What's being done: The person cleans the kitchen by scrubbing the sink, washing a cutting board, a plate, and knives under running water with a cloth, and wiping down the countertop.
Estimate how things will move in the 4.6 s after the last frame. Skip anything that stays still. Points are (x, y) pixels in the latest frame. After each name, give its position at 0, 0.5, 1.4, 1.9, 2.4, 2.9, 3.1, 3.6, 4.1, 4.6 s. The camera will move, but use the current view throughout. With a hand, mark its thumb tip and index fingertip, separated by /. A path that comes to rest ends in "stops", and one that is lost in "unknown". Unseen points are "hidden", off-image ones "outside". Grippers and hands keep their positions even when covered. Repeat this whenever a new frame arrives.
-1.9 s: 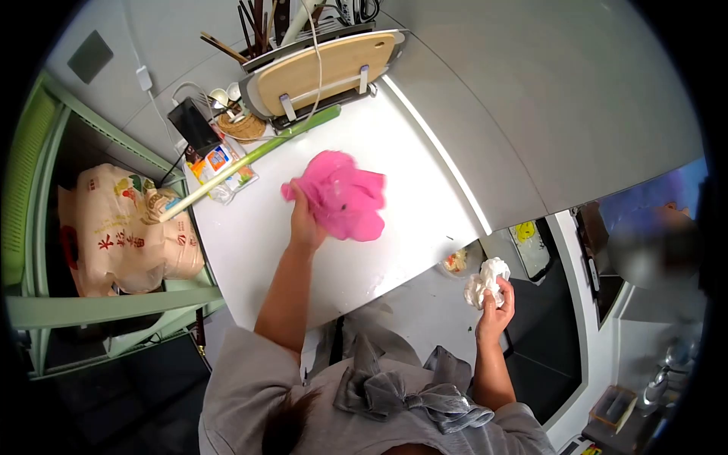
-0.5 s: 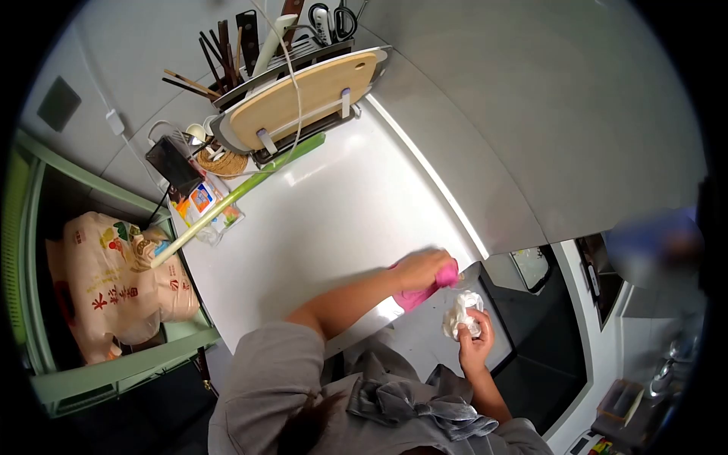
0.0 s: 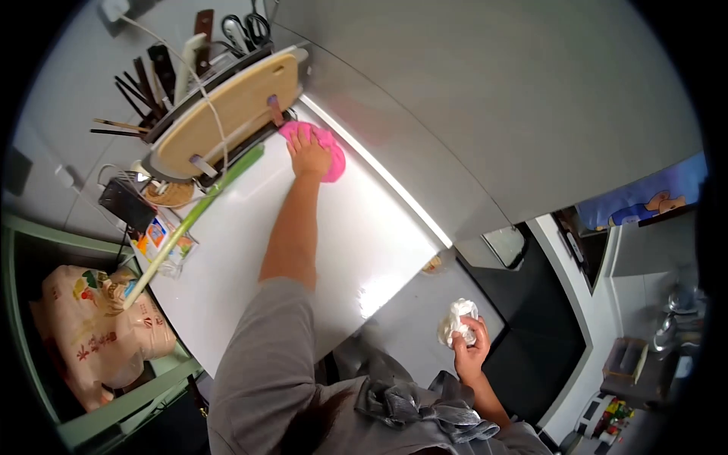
pink cloth: (316, 151) (426, 279) (206, 342) (310, 357) (240, 385) (367, 271) (348, 202) (393, 247) (399, 174) (387, 349)
crumpled white paper towel: (460, 322) (451, 296) (415, 297) (424, 299) (470, 295) (510, 328) (525, 359) (509, 329) (510, 347) (341, 261)
left hand: (326, 145)/(309, 134) (420, 302)/(429, 289) (226, 324)/(206, 310) (357, 351)/(341, 328) (261, 392)/(237, 380) (395, 276)/(377, 247) (374, 198)/(358, 177) (392, 232)/(388, 215) (415, 201)/(409, 179) (380, 351)/(389, 337)
right hand: (455, 332)/(461, 323) (444, 312)/(448, 300) (400, 341)/(401, 324) (414, 344)/(415, 328) (470, 322)/(473, 309) (519, 339)/(523, 328) (534, 366)/(540, 358) (522, 348)/(527, 339) (522, 354)/(526, 346) (360, 341)/(353, 317)

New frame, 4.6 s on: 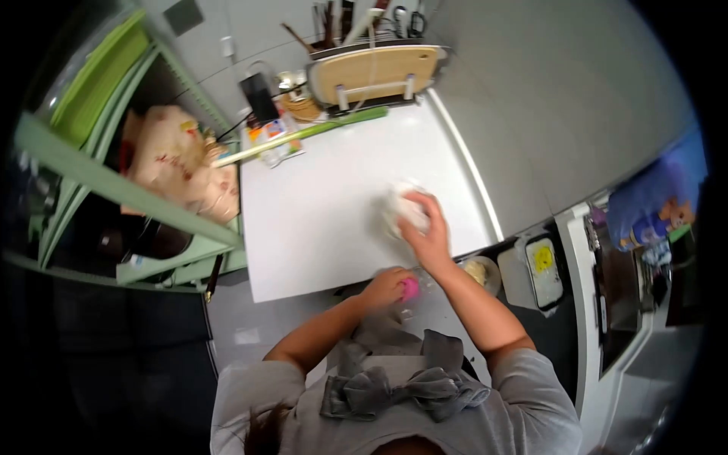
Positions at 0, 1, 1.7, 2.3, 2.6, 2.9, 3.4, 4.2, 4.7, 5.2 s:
pink cloth: (408, 288) (455, 226) (439, 263) (559, 288) (548, 241) (564, 218) (559, 293) outside (559, 404) outside
crumpled white paper towel: (406, 208) (266, 219) stops
left hand: (402, 286)/(415, 278) (460, 254)/(479, 252) (458, 285)/(464, 281) (576, 261)/(575, 264) (563, 215)/(560, 217) (589, 224)/(586, 211) (588, 300)/(590, 293) (583, 403)/(592, 401) (584, 382)/(591, 388) (585, 382)/(591, 387)
right hand: (401, 222)/(406, 196) (430, 447)/(431, 447) outside (524, 449)/(522, 448) (533, 437)/(531, 436) (545, 428)/(544, 427) (520, 439)/(519, 439) outside (570, 427)/(573, 425) outside

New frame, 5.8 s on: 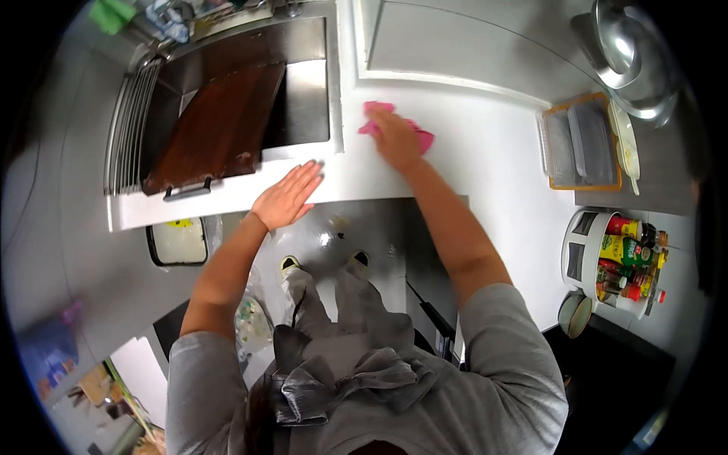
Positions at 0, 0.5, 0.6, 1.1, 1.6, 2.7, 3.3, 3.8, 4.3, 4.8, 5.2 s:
pink cloth: (395, 129) (442, 171) (448, 167) (251, 211) (328, 156) stops
dark wooden cutting board: (221, 127) (221, 127) (221, 127) (221, 127) (221, 127) (178, 42) (72, 183) (103, 377) (82, 369) (73, 332) (72, 324)
left hand: (310, 205)/(320, 175) (302, 218)/(291, 186) (289, 252)/(272, 226) (218, 329)/(197, 315) (206, 369)/(190, 362) (229, 365)/(213, 362) (206, 373)/(194, 370) (247, 436)/(238, 435) (278, 442)/(271, 444) (258, 433)/(252, 436) (249, 432)/(243, 434)
right hand: (373, 128)/(370, 115) (445, 158)/(448, 147) (440, 162)/(446, 151) (218, 231)/(209, 224) (184, 212)/(170, 198) unknown

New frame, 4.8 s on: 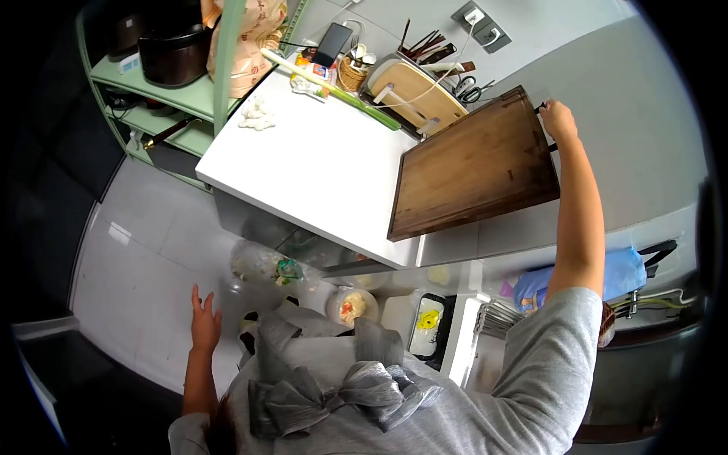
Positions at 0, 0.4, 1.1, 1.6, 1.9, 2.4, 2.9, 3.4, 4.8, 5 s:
pink cloth: (440, 444) (440, 444) (440, 444) (440, 444) (440, 444) (448, 446) (448, 446) (448, 446) (455, 436) (484, 398)
dark wooden cutting board: (472, 168) (476, 178) (470, 204) (470, 204) (470, 204) hidden hidden hidden hidden hidden
pointed knife with brass collar: hidden hidden hidden (460, 375) (460, 375) (459, 376) (465, 379) (487, 384) stops
left hand: (217, 313)/(211, 295) (223, 300)/(216, 281) (239, 304)/(239, 288) (352, 325)/(363, 316) (423, 372)/(430, 366) (490, 371)/(493, 371) (526, 358)/(531, 355) (521, 366)/(528, 363) (477, 382)/(474, 382) (477, 386)/(473, 384)
right hand: (543, 110)/(548, 108) (560, 126)/(558, 127) (412, 308)/(417, 308) (431, 435)/(435, 434) (445, 444)/(455, 444) (443, 390)/(443, 394) (453, 391)/(455, 394) (474, 396)/(478, 398) (458, 435)/(464, 435) (484, 400)/(493, 397)

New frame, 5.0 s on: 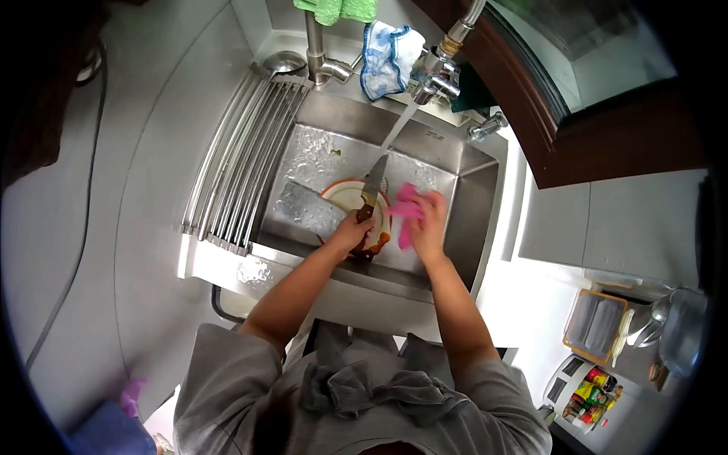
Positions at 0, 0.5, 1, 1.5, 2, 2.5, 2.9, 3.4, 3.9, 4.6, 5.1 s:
pink cloth: (407, 212) (359, 177) (384, 193) (416, 157) (348, 243) (406, 256) (414, 253) (374, 237) (364, 158) (398, 134) (363, 164)
pointed knife with brass collar: (371, 195) (349, 195) (354, 182) (325, 197) (240, 160) (295, 188) (353, 215) (346, 212) stops
cleaver with wooden handle: (318, 213) (318, 213) (318, 213) (318, 213) (316, 214) (367, 197) (402, 194) (354, 181) (361, 188) (371, 192) (396, 171)
left hand: (374, 219)/(370, 219) (361, 218)/(357, 211) (349, 205)/(355, 216) (325, 221)/(330, 222) (254, 191)/(250, 190) (311, 226)/(297, 211) (331, 238)/(330, 221) (347, 200)/(350, 200) (352, 201)/(349, 208) (352, 221)/(350, 225) (342, 208)/(348, 189)
right hand: (412, 217)/(413, 196) (369, 184)/(363, 172) (388, 175)/(378, 173) (427, 148)/(416, 144) (352, 257)/(359, 243) (389, 254)/(398, 246) (397, 238)/(402, 240) (377, 208)/(385, 209) (375, 171)/(372, 163) (408, 141)/(408, 139) (359, 178)/(362, 171)

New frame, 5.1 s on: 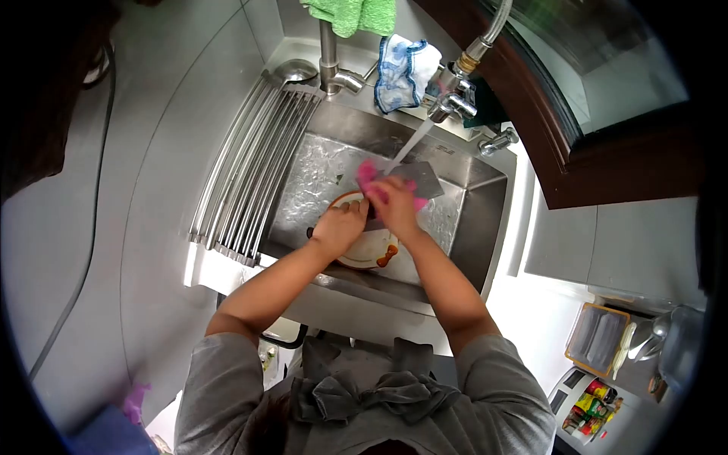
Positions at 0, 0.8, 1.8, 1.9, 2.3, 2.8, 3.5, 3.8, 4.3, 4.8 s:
pink cloth: (378, 182) (406, 177) (391, 174) (411, 202) (427, 216) stops
pointed knife with brass collar: (370, 226) (370, 226) (370, 226) (370, 226) (370, 226) (357, 226) (364, 202) (380, 200) (381, 206) (409, 220)
cleaver with wooden handle: (407, 185) (363, 193) (361, 197) (362, 195) (387, 197) (414, 209) (393, 205) (376, 200) (383, 196) (407, 207)
left hand: (352, 222)/(359, 203) (329, 220)/(343, 198) (321, 223)/(335, 202) (313, 223)/(327, 201) (374, 248)/(369, 220) (326, 240)/(320, 228) (352, 232)/(344, 224) (361, 232)/(358, 222) (357, 106)/(365, 95) (365, 94)/(365, 82)
right hand: (371, 193)/(373, 186) (390, 172)/(389, 167) (392, 178)/(392, 176) (422, 185)/(421, 183) (368, 214)/(362, 214) (402, 229)/(408, 229) (384, 216)/(384, 217) (379, 207)/(380, 208) (378, 221)/(383, 209) (398, 244)/(400, 234)

